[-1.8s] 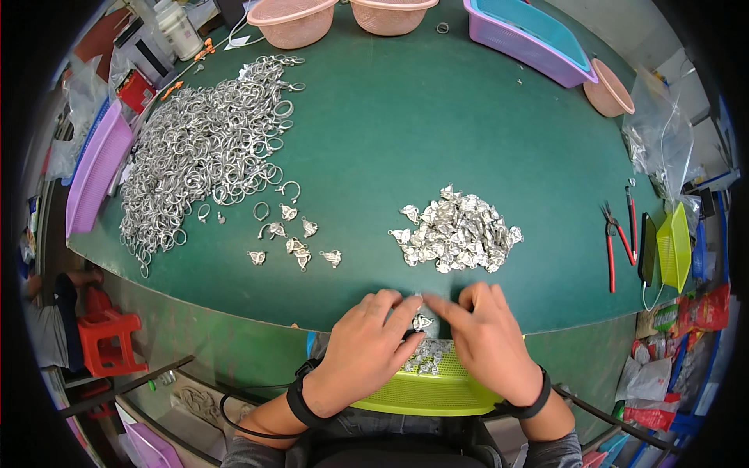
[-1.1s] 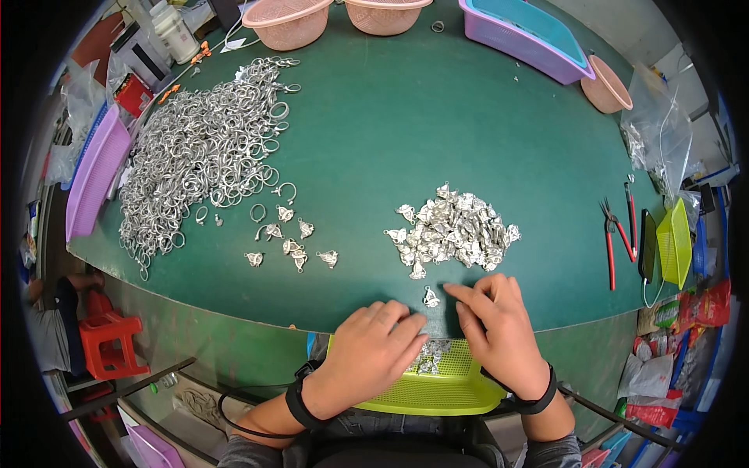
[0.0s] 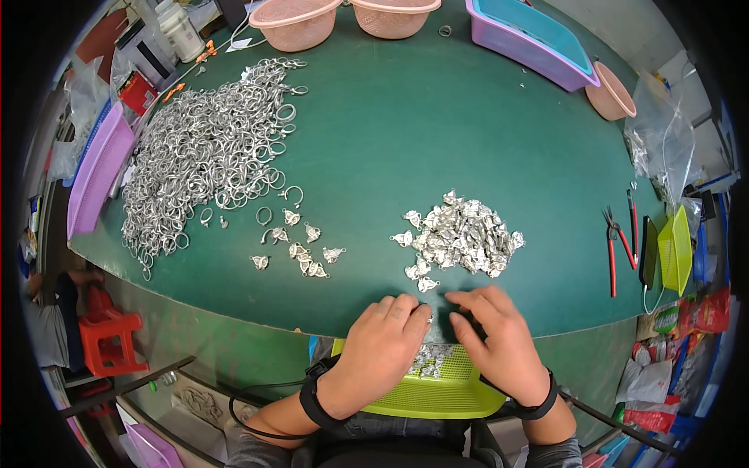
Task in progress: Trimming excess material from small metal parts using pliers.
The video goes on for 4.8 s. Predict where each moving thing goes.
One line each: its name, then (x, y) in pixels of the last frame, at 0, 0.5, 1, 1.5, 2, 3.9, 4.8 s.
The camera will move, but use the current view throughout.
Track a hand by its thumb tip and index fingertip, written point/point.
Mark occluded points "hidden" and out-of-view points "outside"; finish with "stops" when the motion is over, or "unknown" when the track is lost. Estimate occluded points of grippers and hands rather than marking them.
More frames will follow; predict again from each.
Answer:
left hand: (422, 330)/(429, 308) (410, 331)/(406, 308) (397, 313)/(390, 269) (458, 335)/(465, 296) (434, 324)/(432, 302) (425, 340)/(423, 321) (455, 341)/(458, 321)
right hand: (456, 325)/(448, 295) (467, 365)/(468, 358) (508, 225)/(504, 198) (489, 305)/(480, 277) (463, 331)/(467, 306) (458, 321)/(460, 304) (473, 335)/(467, 318)

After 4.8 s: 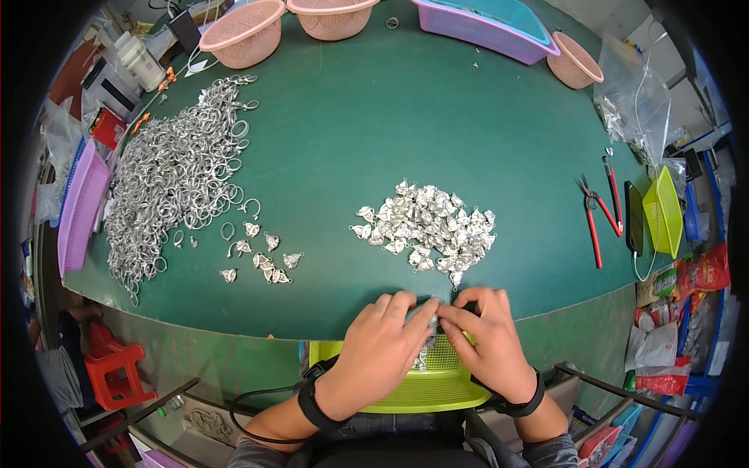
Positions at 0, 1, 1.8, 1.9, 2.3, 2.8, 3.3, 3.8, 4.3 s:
small silver metal charm: hidden hidden (435, 293) (437, 292) (437, 292) (425, 310) (420, 331) (409, 332) (390, 328)
small silver metal charm: hidden hidden (421, 271) (421, 271) (421, 271) (421, 271) (418, 273) (429, 296) (422, 316)
left hand: (428, 333)/(428, 313) (418, 338)/(420, 316) (423, 337)/(430, 312) (419, 342)/(427, 319) (412, 330)/(410, 308) (415, 342)/(411, 316) (416, 341)/(417, 324) (408, 343)/(406, 327) (327, 304)/(317, 302)
right hand: (447, 326)/(438, 308) (473, 312)/(468, 298) (461, 324)/(446, 302) (458, 330)/(442, 310) (442, 327)/(431, 304) (434, 324)/(429, 308) (443, 298)/(433, 272) (438, 308)/(432, 294) (438, 327)/(426, 304)

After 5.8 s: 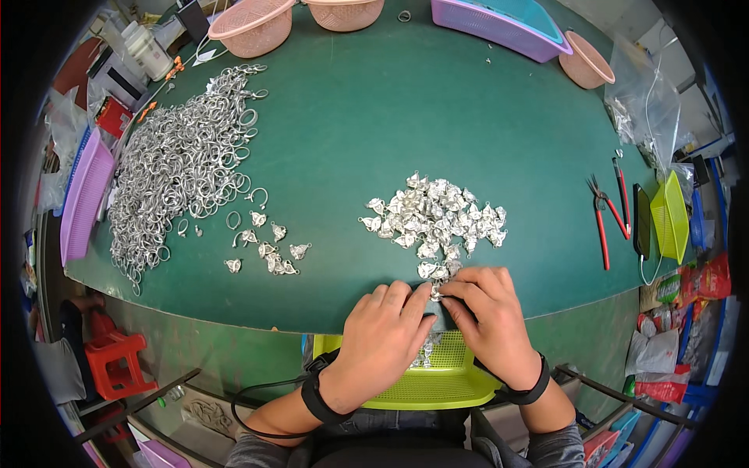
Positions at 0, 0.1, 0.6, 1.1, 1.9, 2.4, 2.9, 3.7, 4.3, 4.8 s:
small silver metal charm: (437, 290) (435, 295) (429, 296) (429, 296) (418, 323) (429, 321) (429, 322) (428, 321) hidden hidden
small silver metal charm: hidden hidden hidden hidden (441, 304) (451, 300) (459, 289) (443, 303) (427, 320) (427, 320)
left hand: (430, 319)/(428, 287) (432, 314)/(430, 286) (374, 284)/(371, 281) (353, 312)/(344, 292) (415, 334)/(415, 312) (421, 335)/(427, 313) (423, 335)/(425, 314) (427, 334)/(426, 306) (273, 268)/(273, 251) (352, 323)/(353, 290)
right hand: (447, 305)/(446, 287) (446, 307)/(443, 290) (448, 313)/(443, 294) (459, 314)/(450, 295) (456, 324)/(455, 311) (464, 312)/(463, 290) (461, 317)/(461, 306) (454, 313)/(452, 293) (454, 297)/(446, 276) (448, 304)/(446, 290)

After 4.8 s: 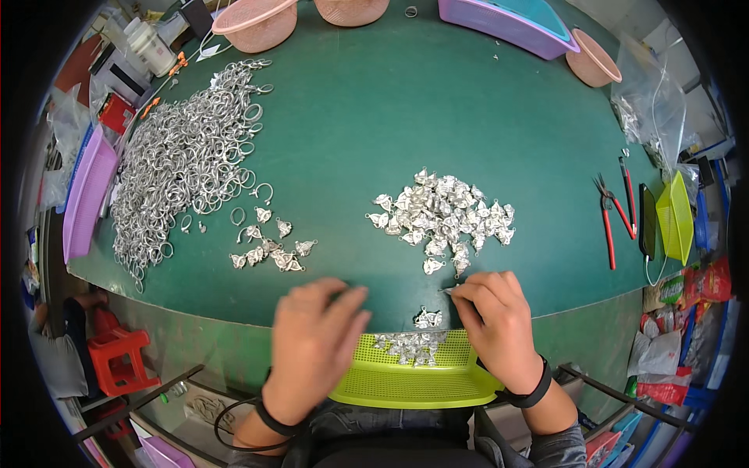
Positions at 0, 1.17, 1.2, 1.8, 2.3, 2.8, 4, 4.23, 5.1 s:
small silver metal charm: (432, 267) (432, 267) (432, 267) (438, 288) hidden hidden hidden hidden hidden
small silver metal charm: hidden hidden hidden hidden (462, 257) (571, 48) hidden hidden hidden
small silver metal charm: hidden hidden hidden hidden hidden hidden (462, 296) (462, 293) (450, 307)
left hand: (357, 321)/(359, 288) (428, 332)/(429, 311) (427, 331)/(428, 308) (423, 331)/(427, 313) (434, 359)/(440, 345) (432, 347)/(433, 337) (446, 331)/(452, 296) (449, 326)/(454, 295) (435, 329)/(449, 309)
right hand: (455, 303)/(453, 289) (455, 319)/(452, 304) (455, 322)/(450, 308) (463, 308)/(447, 284) (464, 268)/(466, 249) (595, 84)/(578, 66) (477, 309)/(482, 290) (487, 311)/(489, 300) (511, 260)/(510, 238)

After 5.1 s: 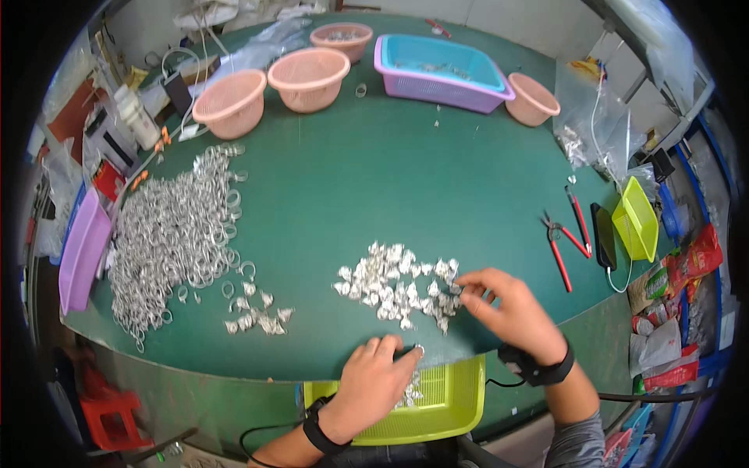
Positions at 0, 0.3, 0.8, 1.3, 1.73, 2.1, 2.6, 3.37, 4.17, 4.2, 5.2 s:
small silver metal charm: (442, 324) (442, 324) (441, 326) (434, 335) (434, 335) (435, 334) (405, 361) hidden hidden hidden hidden
small silver metal charm: (406, 324) (406, 324) (406, 324) (406, 324) (406, 324) (406, 324) (408, 321) (405, 329) (405, 363) (406, 363) hidden
left hand: (408, 369)/(417, 351) (406, 362)/(409, 339) (403, 367)/(404, 356) (413, 369)/(412, 358) (408, 370)/(412, 350) (410, 375)/(411, 354) (405, 374)/(404, 351) (400, 373)/(397, 362) (399, 371)/(403, 357) (400, 371)/(404, 357) (382, 385)/(385, 366)
right hand: (463, 303)/(460, 285) (464, 341)/(459, 323) (446, 339)/(453, 322) (429, 376)/(429, 351) (437, 353)/(437, 346) (451, 340)/(450, 324) (429, 349)/(420, 328) (412, 338)/(417, 325) (414, 324)/(406, 309) (410, 320)/(401, 306) (399, 368)/(391, 359)

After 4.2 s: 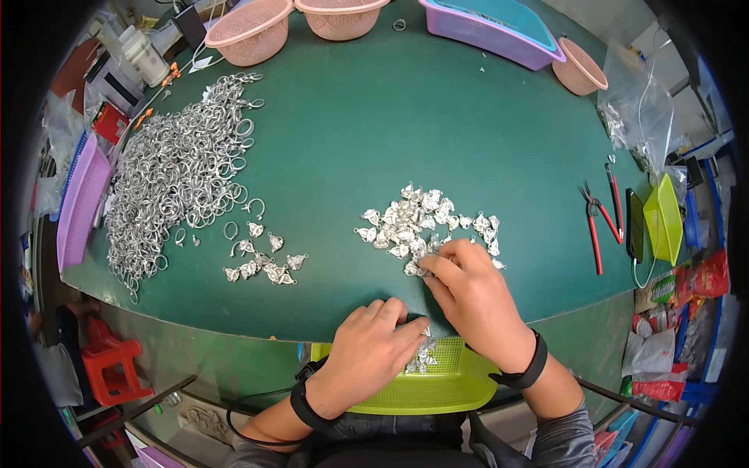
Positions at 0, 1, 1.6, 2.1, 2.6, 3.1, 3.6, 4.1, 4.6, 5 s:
small silver metal charm: hidden hidden hidden (414, 277) (414, 277) (421, 297) (417, 312) (420, 313) hidden hidden
small silver metal charm: hidden hidden (414, 269) (414, 269) (414, 269) (414, 269) (414, 269) (414, 269) (419, 299) hidden
left hand: (417, 338)/(423, 323) (400, 357)/(406, 336) (360, 330)/(359, 308) (412, 358)/(418, 334) (416, 348)/(422, 318) (396, 344)/(400, 318) (393, 341)/(393, 317) (413, 345)/(414, 320) (413, 359)/(417, 335) (418, 372)/(424, 356)
right hand: (435, 282)/(428, 264) (420, 338)/(412, 326) (436, 301)/(419, 276) (433, 310)/(429, 298) (463, 313)/(451, 296) (441, 304)/(437, 283) (431, 324)/(434, 308) (460, 317)/(449, 298) (457, 324)/(430, 294) (467, 310)/(448, 288)

